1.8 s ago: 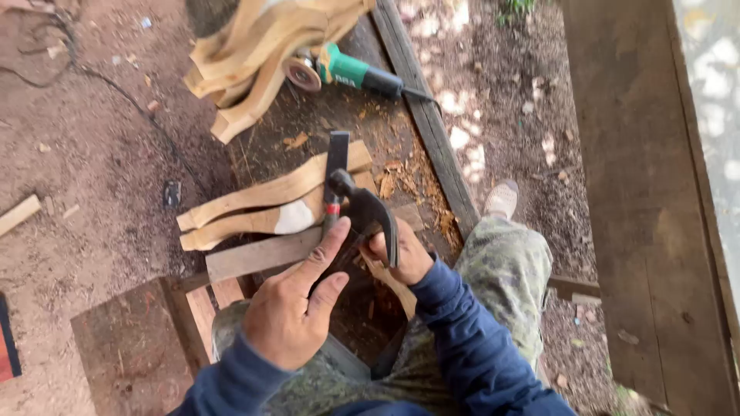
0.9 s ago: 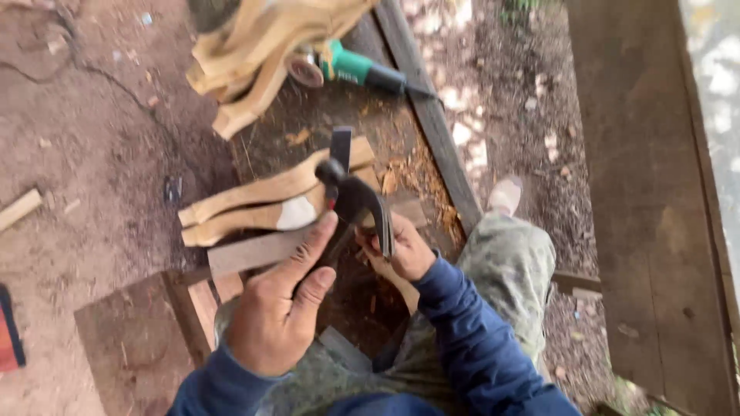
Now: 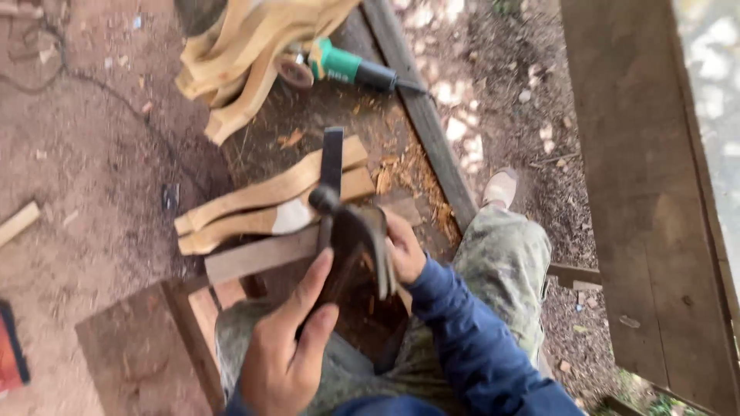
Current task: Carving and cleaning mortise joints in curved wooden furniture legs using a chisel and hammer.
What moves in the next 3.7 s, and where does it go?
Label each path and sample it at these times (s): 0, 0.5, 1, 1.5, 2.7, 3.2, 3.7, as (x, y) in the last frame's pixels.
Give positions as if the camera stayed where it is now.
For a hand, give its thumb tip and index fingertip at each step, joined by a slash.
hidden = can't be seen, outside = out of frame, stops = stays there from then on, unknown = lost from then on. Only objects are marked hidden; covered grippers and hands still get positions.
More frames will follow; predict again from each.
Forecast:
claw hammer: (340, 266) (333, 282) (330, 281) (337, 255) (354, 241) (355, 281) (374, 303)
narrow chisel with round ringed handle: (372, 222) (388, 220) (388, 220) (388, 219) hidden hidden hidden
left hand: (327, 308)/(324, 254) (325, 319)/(317, 269) (324, 320)/(314, 269) (332, 302)/(319, 235) (345, 277)/(337, 219) (345, 327)/(332, 266) (363, 339)/(361, 287)
right hand: (367, 246)/(364, 210) (407, 234)/(371, 229) (405, 234)/(372, 230) (401, 238)/(370, 219) (381, 241)/(364, 219) (393, 251)/(369, 220) (398, 245)/(375, 232)

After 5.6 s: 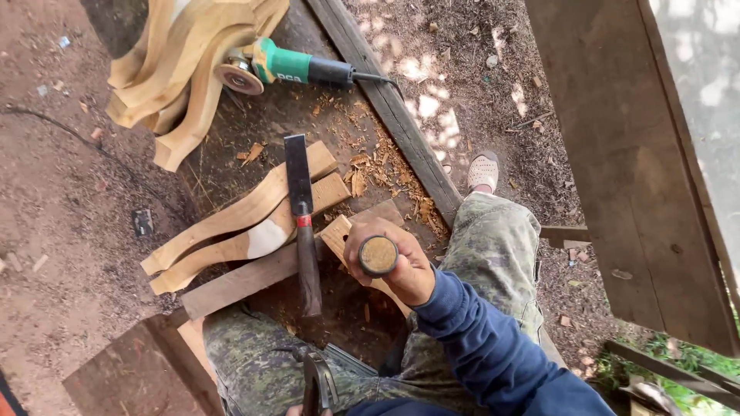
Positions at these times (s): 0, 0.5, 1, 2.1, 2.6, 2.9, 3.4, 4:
claw hammer: hidden hidden (313, 385) outside (357, 356) (349, 405) (356, 364) (370, 397)
narrow chisel with round ringed handle: (376, 255) (376, 271) (370, 296) (371, 273) (372, 280) (373, 285) (376, 286) (380, 288)
right hand: (401, 267)/(355, 261) (405, 285)/(362, 280) (395, 315)/(359, 300) (365, 249)/(359, 260) (380, 323)/(364, 309) (384, 304)/(370, 291) (377, 308)/(364, 293) (378, 291)/(363, 285)

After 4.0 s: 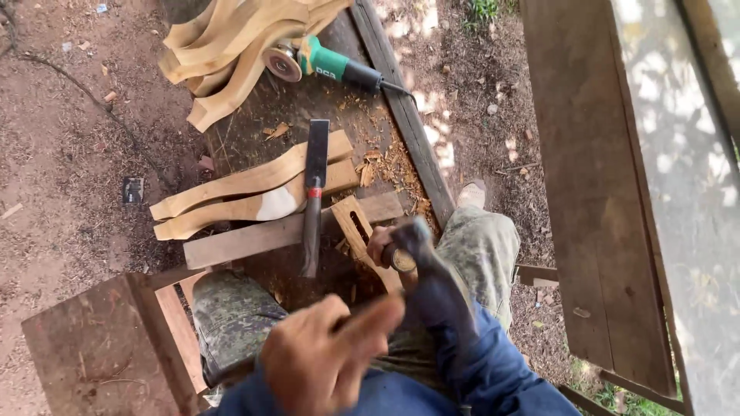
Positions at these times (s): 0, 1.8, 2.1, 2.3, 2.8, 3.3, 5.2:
claw hammer: (399, 309) hidden hidden hidden (297, 345) (405, 263) hidden
narrow chisel with round ringed handle: (398, 258) (427, 216) (427, 221) (424, 225) (414, 231) hidden (377, 200)
right hand: (398, 257)/(382, 256) (462, 218)/(411, 224) (463, 228)/(412, 228) (457, 232)/(408, 231) (440, 233)/(397, 235) (417, 253)/(390, 248) (351, 222)/(364, 217)

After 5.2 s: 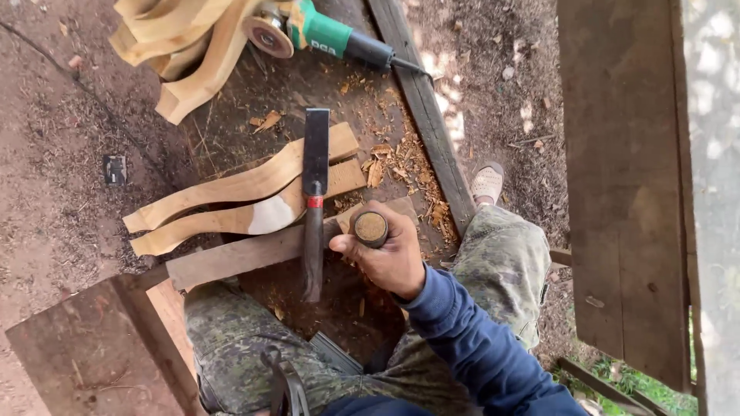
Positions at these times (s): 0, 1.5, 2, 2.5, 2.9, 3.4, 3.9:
claw hammer: hidden hidden hidden hidden (381, 350) (392, 390) outside
narrow chisel with round ringed handle: (369, 229) (439, 261) (434, 268) (416, 282) (411, 288) (406, 295) (412, 298)
right hand: (336, 263)/(353, 250) (400, 279)/(415, 267) (395, 287)/(411, 273) (373, 292)/(392, 289) (364, 297)/(381, 298) (371, 309)/(388, 313) (372, 295)/(391, 296)

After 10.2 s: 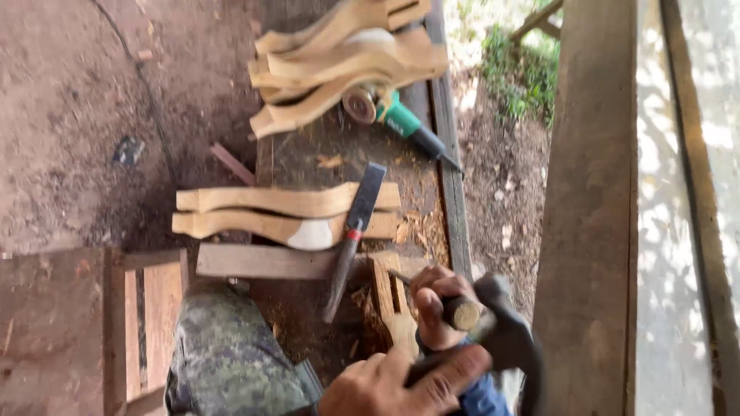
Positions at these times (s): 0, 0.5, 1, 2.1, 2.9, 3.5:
claw hammer: (468, 352) outside (318, 331) (230, 390) outside (407, 371)
narrow chisel with round ringed handle: (437, 300) (431, 293) (426, 278) (418, 300) (398, 303) hidden
left hand: (447, 403)/(483, 362) (436, 393)/(420, 385) (318, 365)/(315, 308) (235, 410)/(225, 362) outside/(418, 406) (381, 397)/(414, 342)
right hand: (426, 292)/(429, 296) (423, 289)/(427, 293) (423, 265)/(425, 268) (408, 291)/(415, 294) (359, 298)/(366, 291) (371, 296)/(374, 280)

